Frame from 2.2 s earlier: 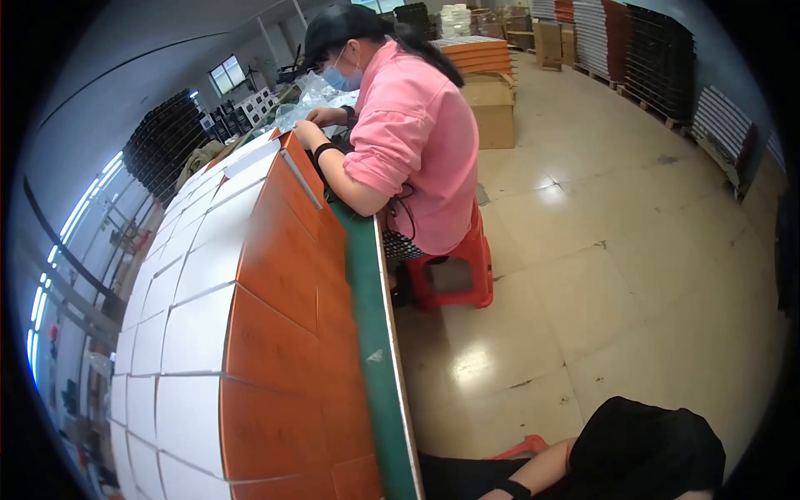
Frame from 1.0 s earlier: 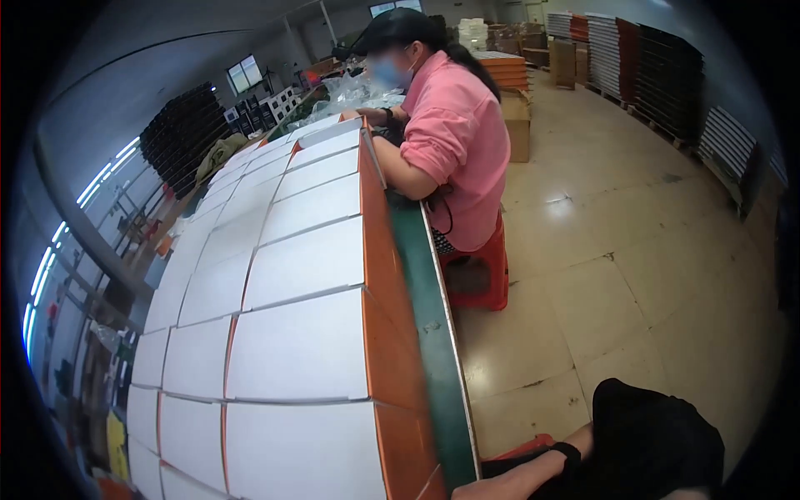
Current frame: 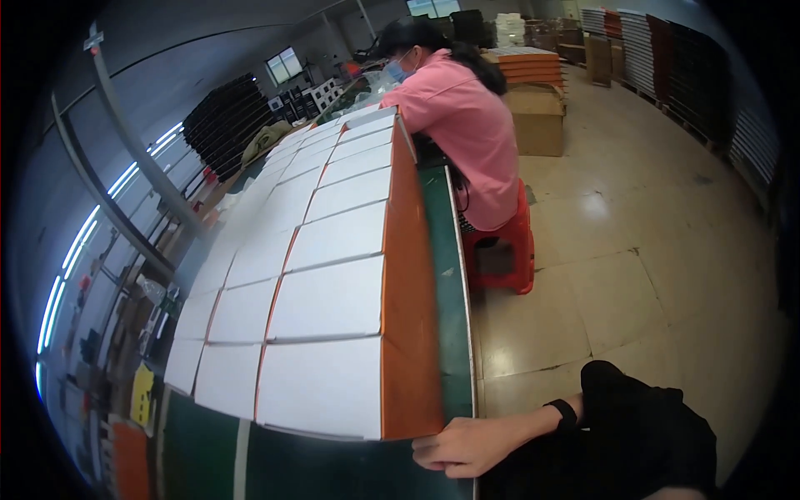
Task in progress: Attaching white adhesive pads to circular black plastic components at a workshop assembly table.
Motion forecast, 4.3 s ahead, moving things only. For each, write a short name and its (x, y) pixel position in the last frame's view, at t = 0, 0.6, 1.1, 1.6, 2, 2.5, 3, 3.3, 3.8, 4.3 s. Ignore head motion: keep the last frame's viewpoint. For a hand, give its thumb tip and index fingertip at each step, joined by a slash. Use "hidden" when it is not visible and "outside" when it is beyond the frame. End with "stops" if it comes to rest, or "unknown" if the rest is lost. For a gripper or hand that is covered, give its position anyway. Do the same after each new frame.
right hand: (450, 467)/(445, 461) (452, 456)/(441, 456) outside outside unknown

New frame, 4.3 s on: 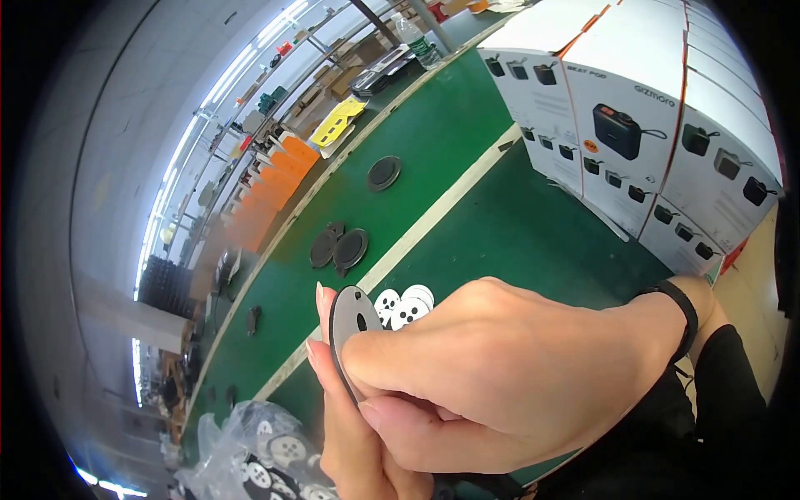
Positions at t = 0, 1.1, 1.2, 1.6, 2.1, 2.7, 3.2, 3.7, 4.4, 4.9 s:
black adhesive round pad: (352, 334) (386, 346) (388, 345) (395, 340) (393, 340) (402, 356) (404, 287) (483, 311) (506, 363) (522, 381)
white perforated backing paper: (355, 322) (390, 344) (390, 345) (395, 333) (400, 319) (406, 302) (550, 205) (523, 239) (529, 245) (529, 245)
smoky round plastic cover: (322, 250) (322, 250) (322, 250) (322, 250) (322, 250) (322, 250) (322, 250) (322, 250) (322, 250) (407, 155)
left hand: (349, 391)/(309, 317) (395, 395)/(346, 318) (396, 405)/(342, 325) (392, 382)/(355, 327) (399, 377)/(347, 312) (371, 392)/(331, 330) (347, 311)/(357, 312) (448, 308)/(451, 310) (451, 339)/(509, 273) (418, 177)/(409, 154)
right hand: (384, 404)/(411, 405) (396, 407)/(395, 391) (390, 416)/(391, 400) (400, 404)/(413, 391) (401, 407)/(415, 391) (425, 384)/(431, 376) (572, 215)/(587, 219) (537, 278)/(531, 272) (541, 325)/(547, 326) (538, 347)/(515, 330)

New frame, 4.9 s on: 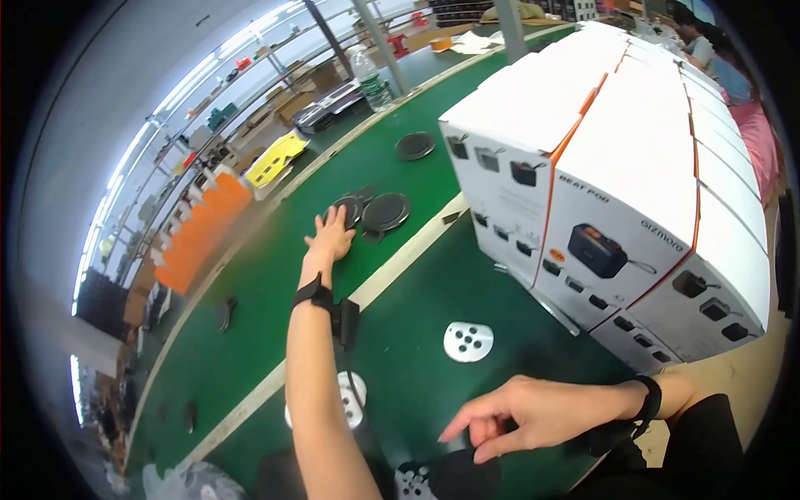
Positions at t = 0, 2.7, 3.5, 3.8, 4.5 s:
black adhesive round pad: (465, 475) hidden (291, 454) hidden hidden
smoky round plastic cover: (346, 210) hidden outside hidden hidden
left hand: (356, 234)/(348, 206) outside outside (302, 483)/(274, 463) (303, 493)/(283, 477)
right hand: (481, 456)/(457, 437) outside (378, 428)/(417, 378) (376, 436)/(397, 381) (353, 373)/(365, 362)

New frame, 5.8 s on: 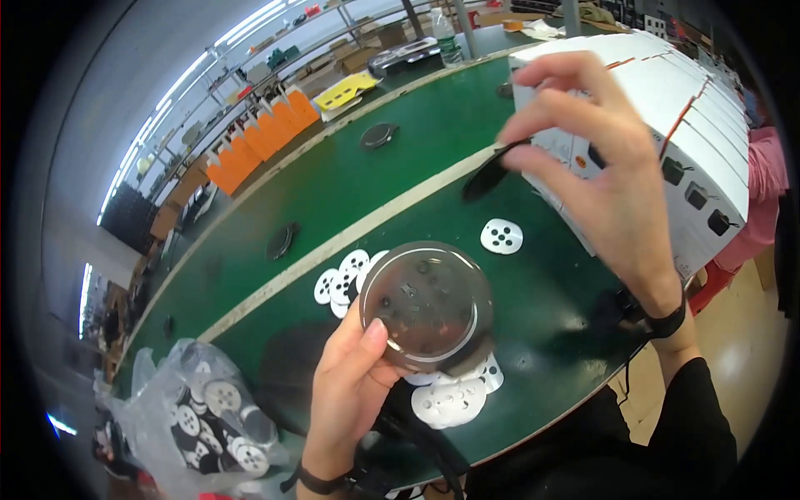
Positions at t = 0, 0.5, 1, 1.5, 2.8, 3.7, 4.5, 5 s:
black adhesive round pad: (490, 172) (359, 359) (440, 424) hidden (388, 363) (388, 354) (440, 359) (441, 332)
smoky round plastic cover: (425, 306) (381, 341) (468, 403) (453, 400) (358, 351) (393, 348) (436, 354) (441, 330)
left hand: (384, 320)/(403, 276) (394, 376)/(369, 322) (396, 448)/(337, 398) (401, 440)/(398, 404) (427, 402)/(392, 358) (423, 401)/(389, 363) (419, 415)/(379, 372) (407, 380)/(384, 344)
right hand: (536, 146)/(540, 129) (478, 360)/(470, 343) (487, 412)/(480, 409) (487, 420)/(474, 420) (463, 380)/(452, 346) (464, 372)/(455, 291) (471, 365)/(453, 350) (448, 337)/(471, 343)

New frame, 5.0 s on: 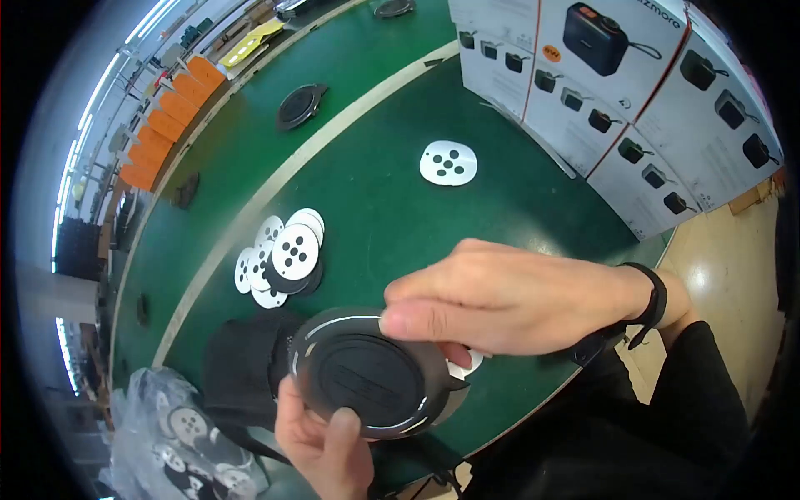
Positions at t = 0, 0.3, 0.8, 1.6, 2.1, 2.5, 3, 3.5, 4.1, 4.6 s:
black adhesive round pad: (370, 379) (366, 382) (267, 180) (226, 130) stops
white perforated backing paper: (448, 164) (448, 164) (448, 164) (448, 164) (448, 164) (438, 170) (428, 175) hidden hidden hidden
smoky round plastic cover: (370, 374) (371, 383) (268, 180) (226, 131) stops
bunch of white backing papers: (444, 418) (444, 418) (444, 418) (444, 418) (444, 418) (444, 418) (444, 418) (408, 420) (441, 432) outside
left hand: (356, 400)/(317, 350) (373, 406)/(320, 349) (383, 396)/(374, 360) (382, 404)/(388, 379) (367, 382)/(368, 354) (379, 337)/(386, 318) (376, 395)/(360, 344) (367, 401)/(265, 342) (425, 373)/(356, 301) outside
right hand: (394, 348)/(433, 337) (408, 372)/(446, 356) (306, 168)/(332, 186) (451, 189)/(446, 167) (424, 199)/(411, 185) (414, 168)/(408, 145) (439, 170)/(430, 153) (433, 391)/(412, 378) (409, 360)/(375, 316) (313, 256)/(315, 219)

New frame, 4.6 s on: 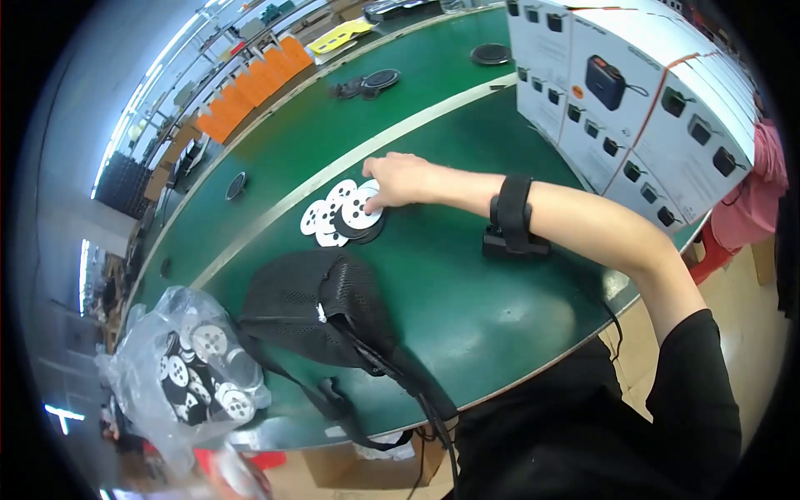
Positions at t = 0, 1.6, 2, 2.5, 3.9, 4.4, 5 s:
black round pad with white backing: (362, 207) (284, 183) (311, 157) (297, 163) (334, 174) (431, 181) (443, 174)
left hand: (225, 442)/(210, 420) (262, 236)/(251, 169) (283, 239)/(247, 170) (280, 283)/(305, 141) (293, 250)/(291, 157) (420, 246)/(415, 183) (418, 260)/(420, 174)
right hand: (374, 210)/(380, 184) (302, 189)/(314, 191) (300, 188)/(334, 197) (302, 219)/(319, 217) (363, 243)/(387, 243) (449, 234)/(446, 234) (445, 231)/(474, 195)

